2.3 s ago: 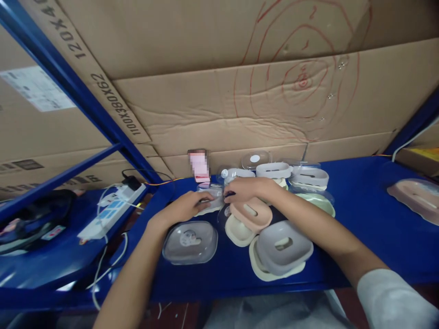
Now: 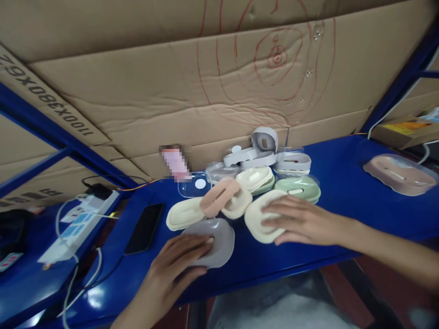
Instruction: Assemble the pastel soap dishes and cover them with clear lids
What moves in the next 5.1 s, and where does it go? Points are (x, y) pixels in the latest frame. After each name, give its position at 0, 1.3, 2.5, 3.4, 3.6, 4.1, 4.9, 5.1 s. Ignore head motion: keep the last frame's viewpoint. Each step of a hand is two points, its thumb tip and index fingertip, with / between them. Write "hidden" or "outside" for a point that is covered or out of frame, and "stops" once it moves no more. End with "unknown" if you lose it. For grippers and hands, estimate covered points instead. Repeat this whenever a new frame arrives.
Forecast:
grey slotted soap dish insert: (209, 243) (226, 167) stops
cream soap dish base: hidden (248, 190) (248, 190) (248, 190) (248, 190) (248, 190) (244, 250) (241, 250)
cream soap dish base: (267, 218) (299, 243) (264, 215) (267, 213) (267, 212) (267, 213) (262, 210) (262, 210)
pink slotted soap dish insert: (400, 175) hidden (320, 151) (306, 147) (315, 146) stops
clear lid with sticker: (402, 171) hidden (311, 147) (314, 144) hidden hidden hidden hidden
left hand: (203, 266)/(213, 246) (290, 278)/(302, 260) (270, 235)/(283, 232) (271, 237)/(287, 234) (271, 237)/(286, 233) (273, 238)/(284, 234) (234, 276)/(238, 272) (231, 274)/(235, 265)

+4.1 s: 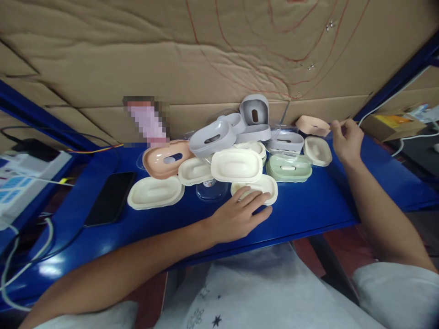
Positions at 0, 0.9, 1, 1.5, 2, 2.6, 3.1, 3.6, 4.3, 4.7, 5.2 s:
grey slotted soap dish insert: (213, 138) (213, 138) (213, 138) (213, 138) (213, 138) (223, 226) (219, 219) (220, 225) (214, 228) (216, 226) (208, 229)
cream soap dish base: (237, 165) (227, 224) (223, 224) (224, 225) (223, 225) (194, 227) hidden hidden hidden hidden hidden
clear lid with sticker: hidden (234, 159) (234, 159) (234, 159) (234, 159) (234, 159) (234, 159) (234, 159) (235, 234) (221, 220) (211, 225)
left hand: (257, 215)/(269, 211) (215, 248)/(220, 244) (212, 246)/(217, 239) (212, 240)/(215, 235) (210, 248)/(216, 236) (204, 246)/(176, 249) (207, 246)/(203, 227) (210, 249)/(211, 237) (207, 247)/(192, 220) (203, 243)/(198, 224) (207, 248)/(198, 221)
right hand: (336, 123)/(331, 127) (251, 220)/(239, 215) (249, 216)/(238, 212) (252, 222)/(244, 212) (245, 188)/(229, 181) (239, 245)/(235, 241) (234, 239)/(233, 238) (234, 213)/(220, 200) (246, 210)/(226, 209) (241, 240)/(221, 212) (239, 243)/(218, 222)

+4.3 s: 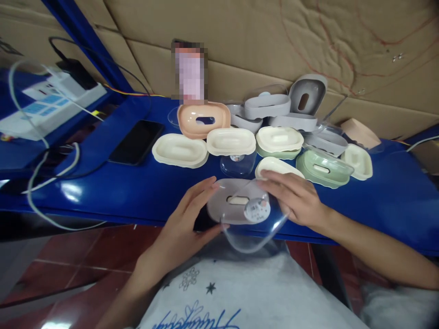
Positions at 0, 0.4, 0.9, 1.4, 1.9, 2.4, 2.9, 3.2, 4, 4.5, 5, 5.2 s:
grey slotted soap dish insert: (237, 201) (241, 200) (233, 200) (235, 195) (237, 197) (341, 191) (406, 188) (430, 188) stops
cream soap dish base: (279, 173) (279, 173) (279, 173) (279, 173) (279, 173) (279, 173) (279, 173) (279, 173) (248, 205) (241, 207) hidden hidden
green slotted soap dish insert: (323, 169) (323, 169) (323, 169) (323, 169) (323, 169) (323, 169) (323, 169) (323, 169) (318, 167) (298, 170) (240, 201) (239, 201)
clear lid with sticker: (255, 216) (243, 197) (234, 197) (236, 193) (237, 194) (344, 188) (410, 184) (431, 184) stops
left hand: (222, 219)/(221, 185) (220, 213)/(222, 191) (222, 219)/(225, 188) (220, 213)/(226, 186) (222, 217)/(225, 189) (229, 217)/(236, 198) (228, 217)/(236, 204) (228, 218)/(236, 204) (230, 225)/(238, 211) (232, 227)/(225, 213) (229, 223)/(232, 202) (227, 224)/(226, 202)
right hand: (274, 195)/(256, 186) (259, 224)/(247, 188) (255, 226)/(242, 197) (251, 223)/(241, 193) (253, 223)/(241, 193) unknown

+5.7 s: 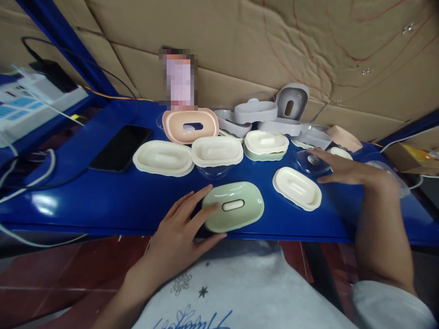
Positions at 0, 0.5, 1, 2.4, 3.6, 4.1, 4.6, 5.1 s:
pink slotted soap dish insert: (191, 126) (191, 126) (191, 126) (191, 126) (191, 126) (191, 126) (191, 126) (199, 145)
cream soap dish base: (217, 151) (217, 151) (217, 151) (217, 151) (216, 153) (270, 185) (289, 184) (289, 184)
cream soap dish base: (297, 188) (297, 188) (297, 188) (297, 188) (236, 209) (236, 212) (232, 203) (238, 204)
green slotted soap dish insert: (233, 206) (234, 207) (234, 208) (267, 190) (352, 192) stops
clear lid with sticker: (312, 163) (303, 163) (233, 206) (266, 187) (356, 187) stops
left hand: (220, 227)/(218, 207) (222, 230)/(219, 199) (224, 229)/(217, 190) (221, 228)/(215, 190) (220, 227)/(224, 217) (220, 226)/(223, 216) (170, 156)/(174, 139) (171, 156)/(168, 159)
right hand: (319, 176)/(309, 153) (307, 168)/(301, 151) (246, 235)/(232, 203) (279, 214)/(271, 185) (239, 165)/(234, 157) (282, 192)/(285, 195) (248, 229)/(237, 211) (252, 217)/(246, 206)

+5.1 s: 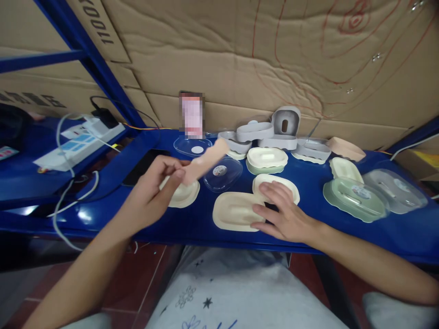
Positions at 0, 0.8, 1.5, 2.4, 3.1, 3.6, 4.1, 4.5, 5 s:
pink slotted soap dish insert: (204, 162) (236, 207) (236, 209) (226, 215) (224, 212) (237, 187) (212, 165) stops
cream soap dish base: (276, 189) (276, 189) (276, 189) (276, 189) (276, 189) (276, 189) (279, 187) (258, 191) (261, 192)
cream soap dish base: (180, 190) (180, 190) (180, 190) (180, 190) (180, 190) (167, 191) (233, 222) (212, 206) (211, 201)
cream soap dish base: (238, 211) (237, 226) hidden hidden hidden hidden hidden hidden hidden
clear lid with sticker: (223, 174) (223, 174) (224, 170) (225, 209) (223, 207) (237, 181) (211, 159) stops
left hand: (183, 172)/(181, 174) (223, 223)/(228, 210) (231, 180)/(228, 162) (225, 236)/(224, 216) (223, 231)/(222, 214) (184, 207)/(183, 197) (221, 242)/(236, 230) (206, 222)/(206, 214) (202, 218)/(208, 213)
right hand: (254, 225)/(245, 212) (250, 234)/(241, 213) (251, 231)/(239, 205) (254, 222)/(236, 206) (250, 217)/(234, 205) (254, 206)/(251, 195) (270, 186)/(274, 183) (274, 190)/(262, 179) (276, 176)/(274, 170)

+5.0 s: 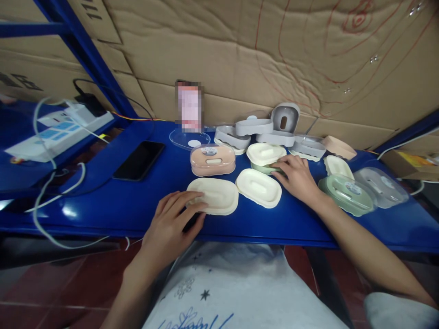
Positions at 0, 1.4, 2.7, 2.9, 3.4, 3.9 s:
cream soap dish base: (259, 187) (246, 217) hidden hidden hidden hidden
cream soap dish base: (213, 196) (198, 187) stops
cream soap dish base: (266, 154) (257, 155) stops
green slotted soap dish insert: (266, 167) (267, 188) (248, 208) (249, 208) (247, 205) (247, 203)
clear lid with sticker: hidden hidden (293, 144) (294, 142) (253, 199) (250, 198)
left hand: (200, 213)/(207, 208) (230, 233)/(241, 232) (235, 226)/(239, 219) (235, 226)/(239, 219) (232, 221)/(240, 203) (231, 220)/(236, 197)
right hand: (274, 172)/(272, 167) (262, 206)/(259, 197) (297, 147)/(300, 143) (317, 139)/(321, 132) (270, 186)/(273, 186) (257, 229)/(242, 202)

